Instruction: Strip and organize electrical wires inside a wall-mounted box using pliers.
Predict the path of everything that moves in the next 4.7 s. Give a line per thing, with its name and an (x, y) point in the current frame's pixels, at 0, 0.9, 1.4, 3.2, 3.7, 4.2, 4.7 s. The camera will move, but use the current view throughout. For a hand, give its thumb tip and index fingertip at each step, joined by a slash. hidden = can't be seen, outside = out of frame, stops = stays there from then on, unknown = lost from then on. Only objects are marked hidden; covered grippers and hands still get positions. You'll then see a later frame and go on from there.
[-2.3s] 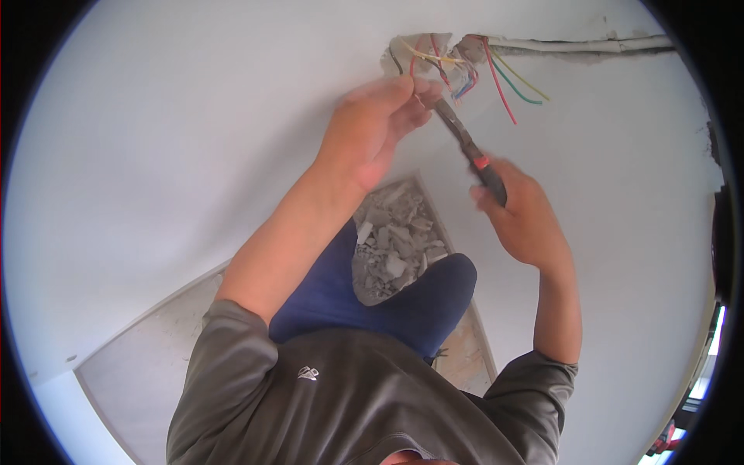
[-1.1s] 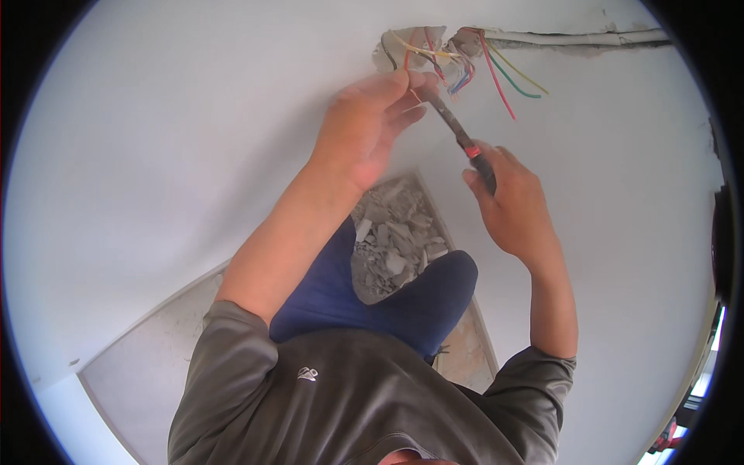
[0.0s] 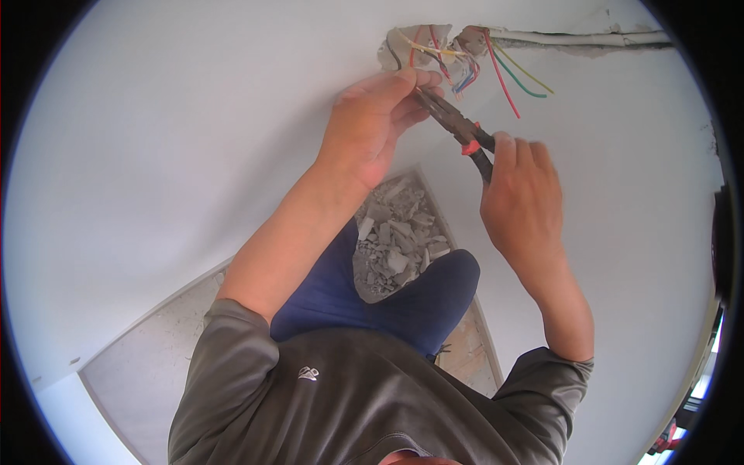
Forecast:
black and red pliers: (465, 134) (468, 146) (473, 153) (478, 152) (437, 178) (452, 189) (456, 181)
red and black wire pair: (410, 69) (413, 72) (421, 82) (418, 69) (414, 67) (419, 70) (423, 69)
left hand: (408, 71)/(429, 76) (410, 75)/(429, 80) (417, 87)/(435, 89) (412, 68)/(428, 72) (412, 69)/(428, 72) (417, 73)/(434, 75) (425, 71)/(439, 73)
right hand: (503, 162)/(503, 141) (478, 183)/(480, 154) (481, 184)/(481, 175) (478, 189)/(470, 173) (469, 201)/(424, 199) (452, 216)/(432, 192) (451, 202)/(436, 180)

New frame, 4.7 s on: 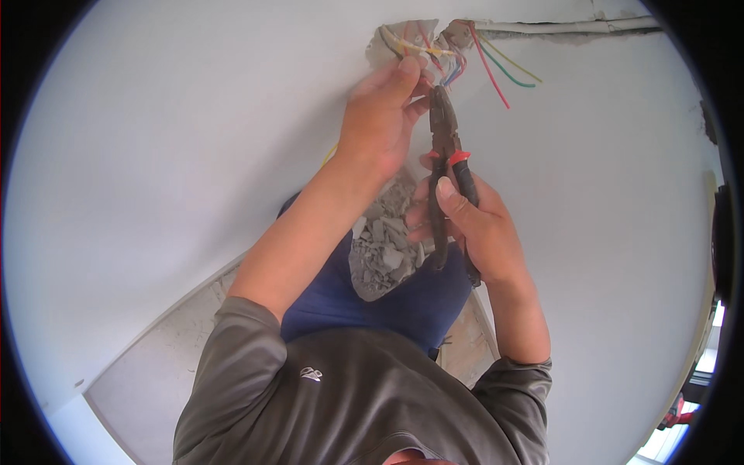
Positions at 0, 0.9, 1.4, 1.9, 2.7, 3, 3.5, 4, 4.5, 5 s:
black and red pliers: (448, 160) (474, 135) (437, 170) (426, 157) (448, 178) (451, 171) (451, 170) (458, 168) (454, 177) (463, 199)
red and black wire pair: (410, 59) (422, 80) (431, 84) (426, 80) (422, 88) (419, 87) (417, 89) (417, 88) (419, 92) (422, 99)
left hand: (413, 61)/(425, 63) (427, 83)/(438, 83) (423, 80)/(433, 82) (421, 81)/(433, 84) (418, 85)/(432, 88) (417, 85)/(434, 88) (415, 85)/(431, 87) (414, 84)/(432, 88) (408, 88)/(428, 91) (389, 117)/(408, 107)
right hand: (445, 178)/(428, 162) (506, 180)/(511, 158) (427, 192)/(419, 170) (415, 177)/(415, 163) (455, 201)/(432, 173) (460, 193)/(432, 176) (450, 197)/(432, 177) (464, 192)/(442, 175) (453, 211)/(426, 191) (463, 229)/(441, 189)

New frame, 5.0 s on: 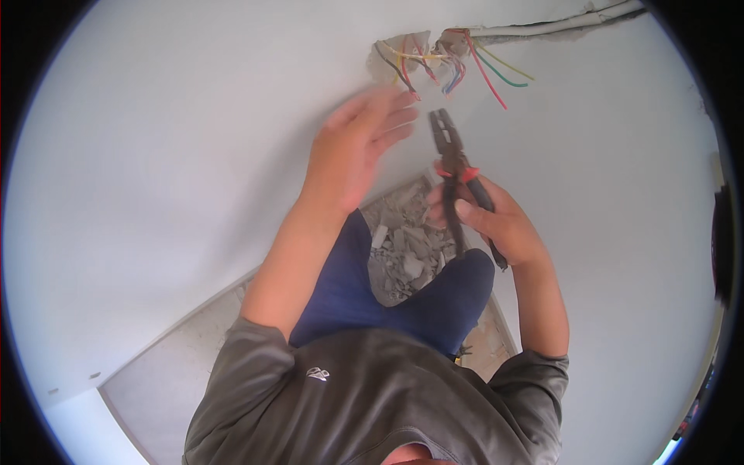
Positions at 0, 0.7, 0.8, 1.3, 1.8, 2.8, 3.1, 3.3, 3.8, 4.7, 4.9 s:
black and red pliers: (457, 173) (473, 225) (498, 240) (468, 334) (458, 324) (437, 304) (431, 314) (422, 311) hidden hidden hidden
yellow-handled wire stripper: hidden (462, 357) (462, 357) (462, 357) (462, 357) (462, 357) (462, 357) (462, 357) (463, 331) (520, 199) (470, 139)
long yellow wire: hidden (400, 164) (424, 170) (412, 161) (388, 120) (357, 114) (354, 99) (358, 99) (395, 121) (381, 132) (365, 129)
left hand: (379, 99)/(397, 91) (403, 124)/(411, 113) (414, 123)/(427, 117) (411, 124)/(422, 125) (388, 82)/(398, 86) (365, 76)/(378, 68) (358, 58)/(375, 59) (361, 59)/(379, 55) (391, 75)/(399, 79) (395, 87)/(404, 87) (393, 88)/(402, 95)
right hand: (456, 199)/(437, 168) (467, 227)/(460, 209) (489, 247)/(487, 227) (460, 338)/(465, 331) (424, 311)/(429, 305) (428, 315)/(436, 307) (424, 322)/(434, 316) (417, 322)/(430, 319) (445, 335)/(443, 343) (498, 233)/(482, 194) (455, 171)/(445, 139)

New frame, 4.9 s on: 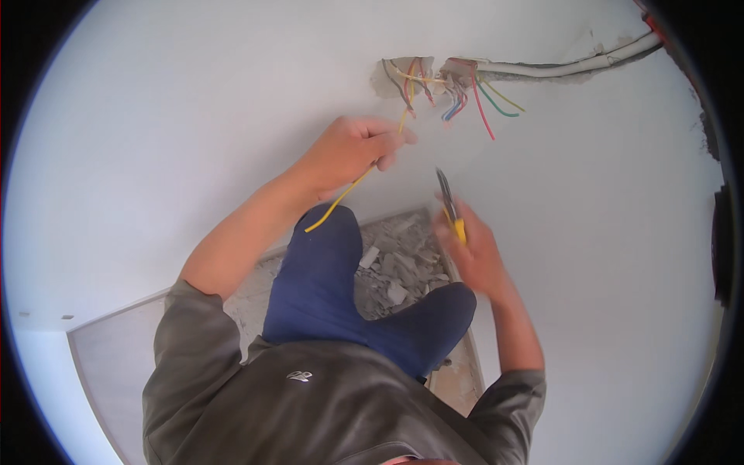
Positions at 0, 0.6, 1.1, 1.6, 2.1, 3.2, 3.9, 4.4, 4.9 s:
yellow-handled wire stripper: (453, 214) (398, 139) (396, 138) (403, 150) (528, 314) (636, 464) (451, 263) (497, 157) (497, 127)
long yellow wire: (364, 174) (332, 173) (327, 177) (322, 200) (437, 230) hidden hidden hidden hidden
left hand: (400, 138)/(410, 145) (384, 136)/(384, 151) (385, 139)/(382, 154) (386, 153)/(379, 165) (436, 205)/(444, 206) (417, 193)/(422, 195) (417, 116)/(424, 111) (446, 105)/(454, 101) (431, 122)/(443, 118)
right hand: (448, 231)/(445, 197) (409, 166)/(397, 145) (413, 169)/(400, 157) (411, 183)/(402, 173) (437, 274)/(447, 258) unknown

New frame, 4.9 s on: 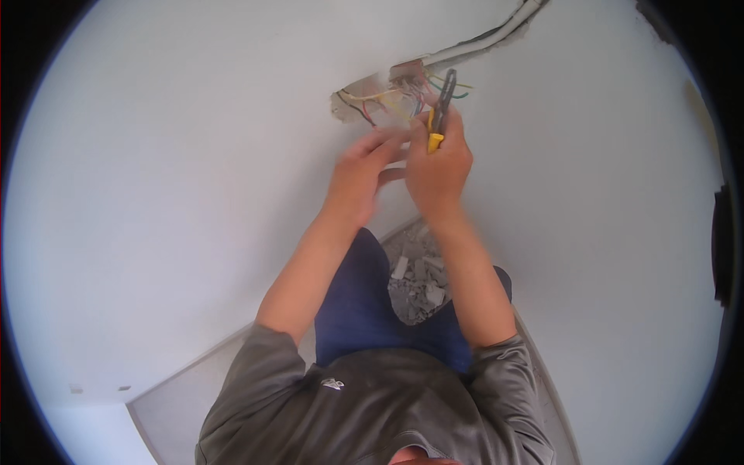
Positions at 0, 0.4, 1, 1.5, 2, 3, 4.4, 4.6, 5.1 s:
yellow-handled wire stripper: (439, 122) (448, 102) (416, 134) (412, 124) (417, 119) (419, 112) (412, 138) (452, 148) (509, 369)
short yellow wire: (369, 96) (386, 93) (409, 90) (410, 94) (412, 89) (410, 87) (394, 102) hidden hidden
left hand: (394, 136)/(405, 128) (388, 100)/(388, 83) (391, 92)/(391, 88) (388, 91)/(389, 86) (389, 92)/(390, 84) (405, 101)/(399, 105) (404, 114)/(381, 119) (407, 111)/(384, 111) (354, 118)/(354, 111)
right hand: (422, 126)/(432, 103) (425, 102)/(437, 80) (396, 141)/(423, 118) (401, 133)/(425, 107) (415, 126)/(426, 100) (425, 117)/(427, 95) (399, 137)/(410, 119) (427, 147)/(443, 131) (508, 360)/(506, 356)

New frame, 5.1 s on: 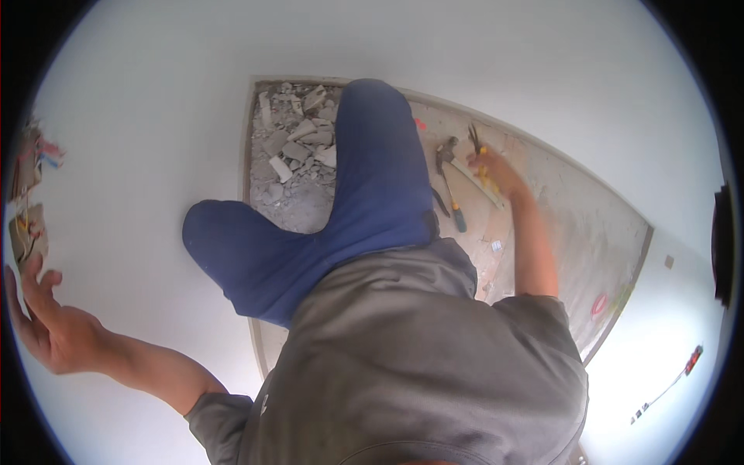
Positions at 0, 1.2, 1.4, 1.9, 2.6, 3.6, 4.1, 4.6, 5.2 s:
yellow-handled wire stripper: (481, 158) (424, 253) stops
short yellow wire: hidden hidden hidden (22, 258) hidden (22, 243) hidden (24, 247) hidden
left hand: (29, 272)/(29, 255) (43, 266)/(49, 230) (27, 259)/(33, 223) (29, 236)/(36, 231) (37, 242)/(25, 234) (40, 239)/(29, 230) (36, 241)/(26, 235) stops
right hand: (470, 159)/(465, 153) (70, 175)/(51, 181) (42, 179)/(28, 181) unknown

